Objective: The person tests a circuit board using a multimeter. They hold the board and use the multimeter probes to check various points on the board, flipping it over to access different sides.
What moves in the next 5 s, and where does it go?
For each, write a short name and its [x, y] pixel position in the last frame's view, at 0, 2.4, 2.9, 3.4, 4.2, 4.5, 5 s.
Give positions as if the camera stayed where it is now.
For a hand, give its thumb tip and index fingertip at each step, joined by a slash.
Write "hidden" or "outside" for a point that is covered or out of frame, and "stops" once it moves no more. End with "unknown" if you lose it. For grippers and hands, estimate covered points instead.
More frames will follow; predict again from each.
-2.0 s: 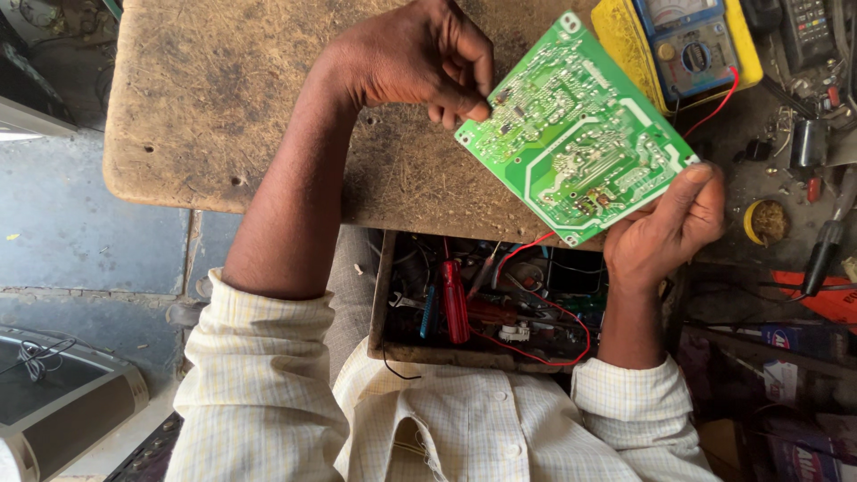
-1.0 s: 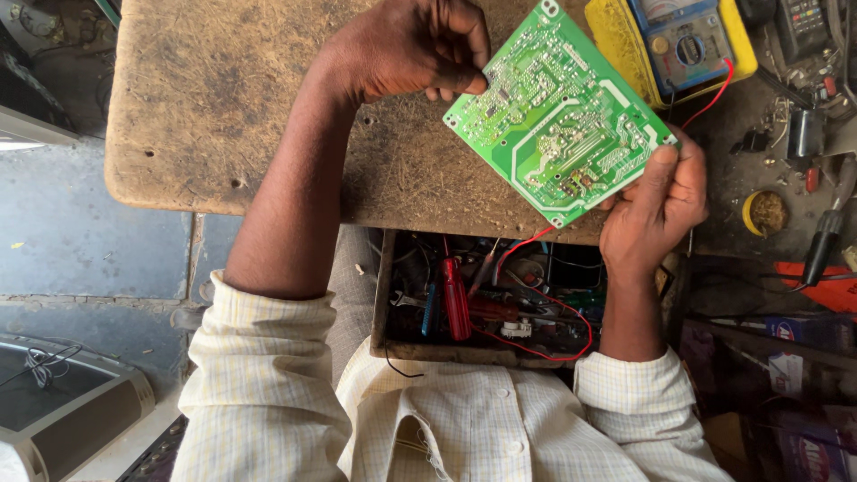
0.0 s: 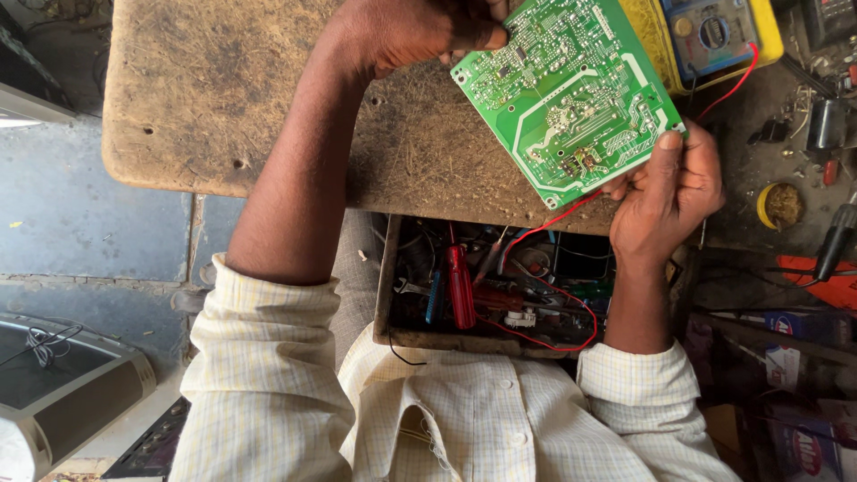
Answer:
green and orange circuit board: [568, 94] [568, 111] [574, 113] [578, 102] [600, 88] [562, 89] [549, 121]
right hand: [675, 136]/[650, 131] [662, 144]/[679, 111] [656, 145]/[685, 114] [638, 145]/[684, 105] [632, 137]/[668, 101] [639, 133]/[679, 102] [740, 264]/[741, 252]

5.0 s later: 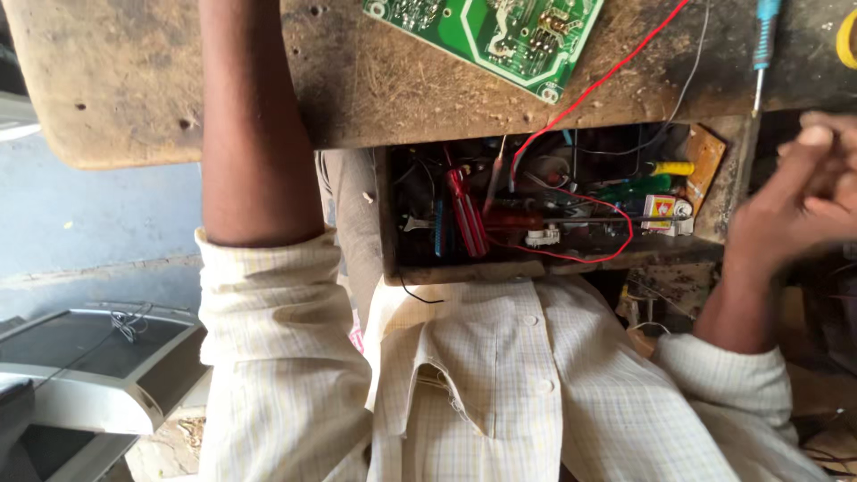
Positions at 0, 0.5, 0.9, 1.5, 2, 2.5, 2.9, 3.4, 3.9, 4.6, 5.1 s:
green and orange circuit board: [493, 13] outside outside [486, 11] [504, 38] stops
round yellow flux tin: [849, 40] [849, 40] [849, 40] [849, 40] [849, 40] [849, 40] [849, 40] [849, 40] [849, 40] outside outside
left hand: [294, 22]/outside outside outside outside outside outside outside outside outside outside outside
right hand: [810, 135]/[811, 118] [647, 171]/[662, 155] [815, 46]/[828, 30] outside outside outside outside outside [668, 8]/outside [829, 58]/outside [605, 45]/outside

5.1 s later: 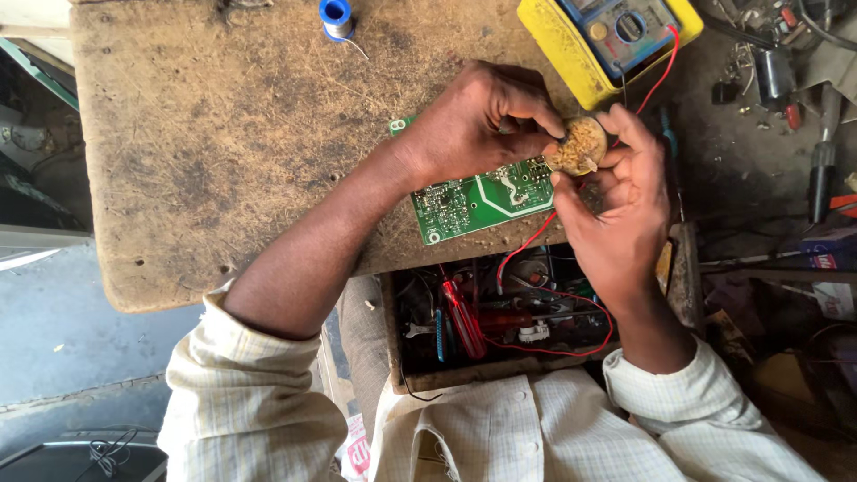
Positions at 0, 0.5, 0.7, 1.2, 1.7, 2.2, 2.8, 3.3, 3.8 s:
green and orange circuit board: [479, 173] [479, 173] [479, 173] [479, 173] [479, 173] [478, 181] [596, 80] [600, 76] [595, 84]
round yellow flux tin: [577, 145] [575, 147] [577, 148] [637, 145] [706, 187] [706, 187] hidden hidden hidden
left hand: [549, 148]/[563, 130] [549, 148]/[563, 132] [550, 149]/[563, 135] [543, 134]/[558, 124] [472, 83]/[462, 75] [454, 70]/[451, 67] [459, 35]/[463, 31] [459, 20]/[466, 17] [458, 12]/[466, 12]
right hand: [558, 177]/[616, 116] [561, 179]/[619, 112] [566, 179]/[620, 121] [628, 177]/[691, 135] [622, 218]/[649, 201] [507, 234]/[493, 235] [651, 142]/[663, 129] [654, 141]/[664, 128] [648, 154]/[652, 147]

